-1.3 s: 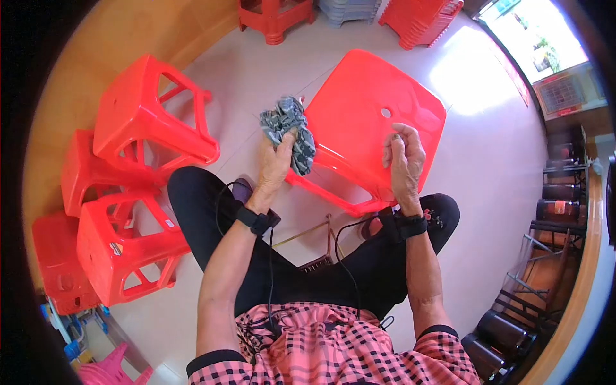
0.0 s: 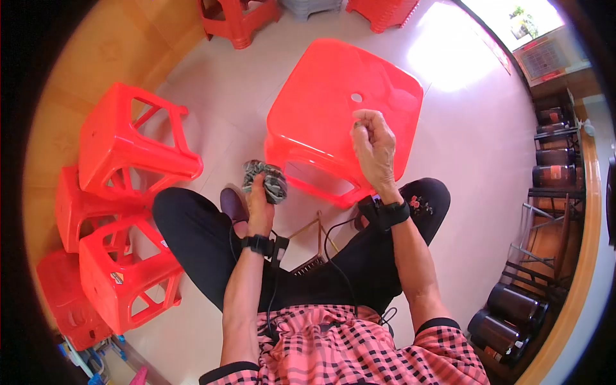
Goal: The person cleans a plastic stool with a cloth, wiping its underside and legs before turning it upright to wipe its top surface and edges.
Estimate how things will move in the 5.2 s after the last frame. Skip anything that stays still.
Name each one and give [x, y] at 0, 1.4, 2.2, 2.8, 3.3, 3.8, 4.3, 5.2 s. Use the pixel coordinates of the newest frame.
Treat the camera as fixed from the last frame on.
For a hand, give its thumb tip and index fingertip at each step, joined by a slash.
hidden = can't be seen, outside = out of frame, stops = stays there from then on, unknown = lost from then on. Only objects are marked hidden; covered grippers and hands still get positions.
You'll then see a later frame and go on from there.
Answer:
red plastic stool with a hole in the seat: [344, 114] [342, 113] [337, 111] [334, 110] [331, 116] [335, 114] [328, 106] [347, 112]
grey striped cloth: [266, 180] [348, 195] [262, 175] [317, 208] [272, 188] [256, 140] [261, 161] [280, 178]
left hand: [262, 170]/[264, 168] [345, 213]/[356, 194] [262, 172]/[259, 168] [315, 201]/[313, 201] [271, 178]/[274, 179] [257, 138]/[260, 135] [259, 156]/[258, 153] [276, 166]/[279, 165]

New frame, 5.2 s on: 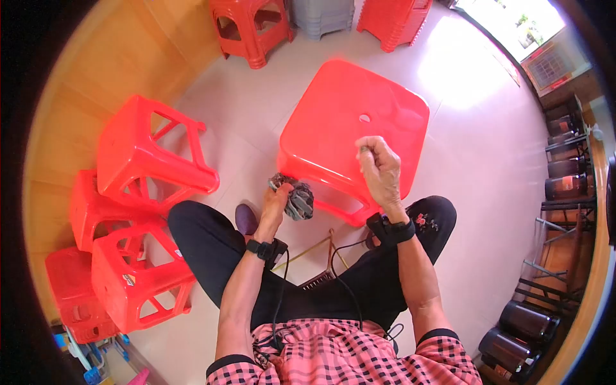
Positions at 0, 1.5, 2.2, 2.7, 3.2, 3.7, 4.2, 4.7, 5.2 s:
red plastic stool with a hole in the seat: [353, 133] [350, 125] [359, 130] [349, 139] [355, 135] [349, 134] [338, 111] [337, 108] [347, 107]
grey striped cloth: [293, 195] [397, 143] [341, 144] [310, 92] [413, 114] [380, 174] [380, 154] [351, 196] [372, 159]
left hand: [289, 183]/[292, 183] [403, 176]/[405, 135] [285, 121]/[282, 115] [288, 125]/[288, 124] [289, 122]/[285, 117] [284, 118]/[281, 111] [277, 80]/[275, 77] [276, 77]/[271, 71] [345, 116]/[344, 93]
right hand: [363, 148]/[359, 144] [379, 166]/[402, 137] [338, 159]/[351, 129] [315, 90]/[312, 73] [413, 109]/[420, 95] [380, 183]/[390, 158] [381, 162]/[402, 148] [357, 191]/[366, 189] [366, 162]/[377, 160]

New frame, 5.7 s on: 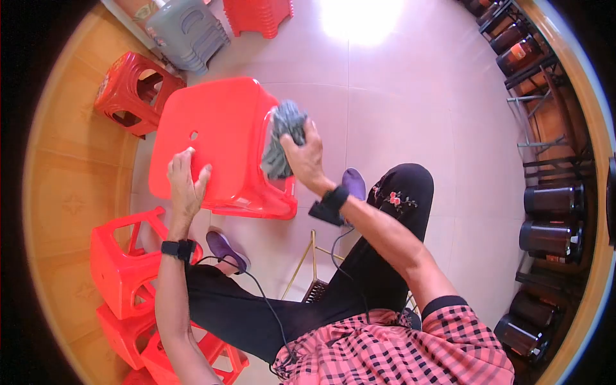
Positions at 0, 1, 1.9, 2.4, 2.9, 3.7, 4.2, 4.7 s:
red plastic stool with a hole in the seat: [218, 144] [217, 138] [211, 152] [210, 159] [207, 162] [195, 163] [191, 163] [184, 168]
grey striped cloth: [283, 140] [297, 131] [290, 210] [266, 202] [220, 134] [226, 104] [178, 150] [215, 127]
left hand: [207, 165]/[193, 146] [213, 167]/[199, 142] [211, 157]/[195, 144] [209, 155]/[194, 145] [196, 156]/[189, 151] [186, 160]/[179, 153] [188, 160]/[167, 155] [193, 162]/[185, 158]
right hand: [283, 133]/[292, 126] [294, 119]/[303, 121] [288, 196]/[296, 196] [259, 183]/[268, 184] [219, 145]/[226, 128] [219, 108]/[228, 85] [188, 153]/[178, 142] [220, 110]/[216, 94]

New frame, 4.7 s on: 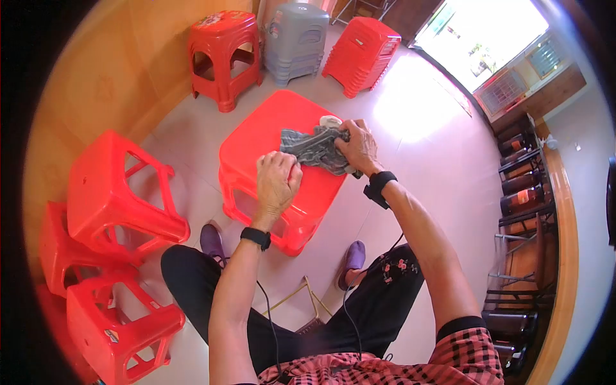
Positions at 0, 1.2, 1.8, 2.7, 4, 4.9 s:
red plastic stool with a hole in the seat: [284, 162] [294, 165] [295, 165] [292, 166] [304, 170] [303, 175]
grey striped cloth: [320, 148] [266, 206] [322, 200] [312, 141] [308, 211] [342, 187]
left hand: [297, 163]/[292, 154] [319, 261]/[326, 247] [278, 166]/[269, 147] [277, 169]/[269, 148] [278, 182]/[272, 155] [283, 186]/[277, 161]
right hand: [335, 140]/[339, 125] [266, 198]/[258, 188] [331, 190]/[329, 176] [312, 129]/[316, 121] [311, 237]/[315, 223] [355, 182]/[356, 165]

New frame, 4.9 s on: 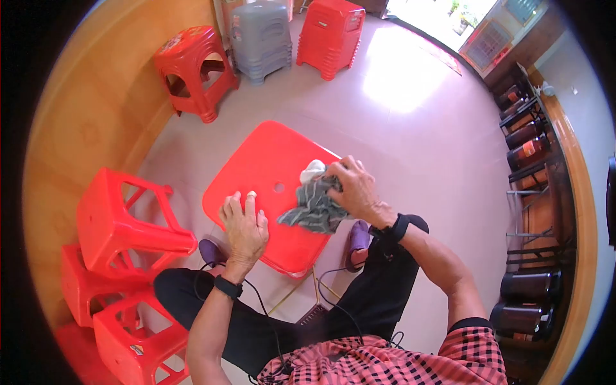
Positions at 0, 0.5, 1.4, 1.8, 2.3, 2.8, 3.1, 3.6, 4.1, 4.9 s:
red plastic stool with a hole in the seat: [277, 196] [273, 197] [277, 202] [274, 205] [272, 213] [281, 223] [286, 211] [283, 212] [282, 215] [280, 216]
grey striped cloth: [316, 200] [278, 143] [335, 161] [277, 141] [226, 196] [286, 255] [307, 257] [322, 193] [299, 207] [273, 165]
left hand: [261, 211]/[250, 190] [264, 214]/[251, 192] [268, 215]/[252, 192] [271, 218]/[255, 195] [283, 251]/[282, 238] [251, 237]/[249, 224] [263, 219]/[257, 201] [260, 219]/[256, 205] [258, 217]/[252, 201] [259, 218]/[238, 197]
right hand: [329, 192]/[325, 176] [275, 122]/[282, 109] [347, 156]/[354, 152] [274, 130]/[280, 122] [222, 206]/[210, 198] [277, 275]/[275, 272] [320, 273]/[312, 270] [321, 199]/[313, 186] [300, 193]/[289, 188] [273, 148]/[268, 137]

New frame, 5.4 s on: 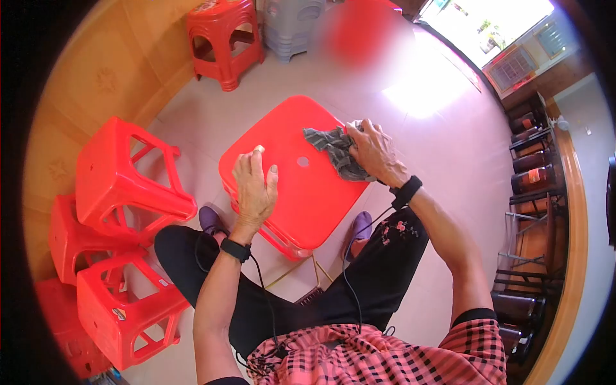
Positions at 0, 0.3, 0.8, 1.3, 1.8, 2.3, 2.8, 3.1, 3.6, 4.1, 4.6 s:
red plastic stool with a hole in the seat: [295, 174] [299, 176] [290, 182] [265, 199] [265, 198] [290, 180] [314, 171] [317, 172] [317, 169] [312, 169] [370, 181]
grey striped cloth: [341, 150] [344, 172] [291, 222] [290, 231] [294, 231] [293, 224] [300, 220] [300, 219] [299, 221] [299, 221] [300, 216]
left hand: [274, 166]/[261, 145] [275, 166]/[261, 145] [275, 168]/[262, 151] [272, 171]/[257, 157] [272, 170]/[259, 159] [272, 168]/[263, 158] [268, 169]/[263, 159] [269, 170]/[264, 160] [269, 171]/[264, 161] [269, 170]/[264, 161] [444, 276]/[469, 255]
right hand: [353, 146]/[351, 129] [353, 184]/[351, 167] [300, 244]/[298, 233] [305, 241]/[299, 228] [306, 240]/[301, 227] [302, 244]/[300, 231] stops

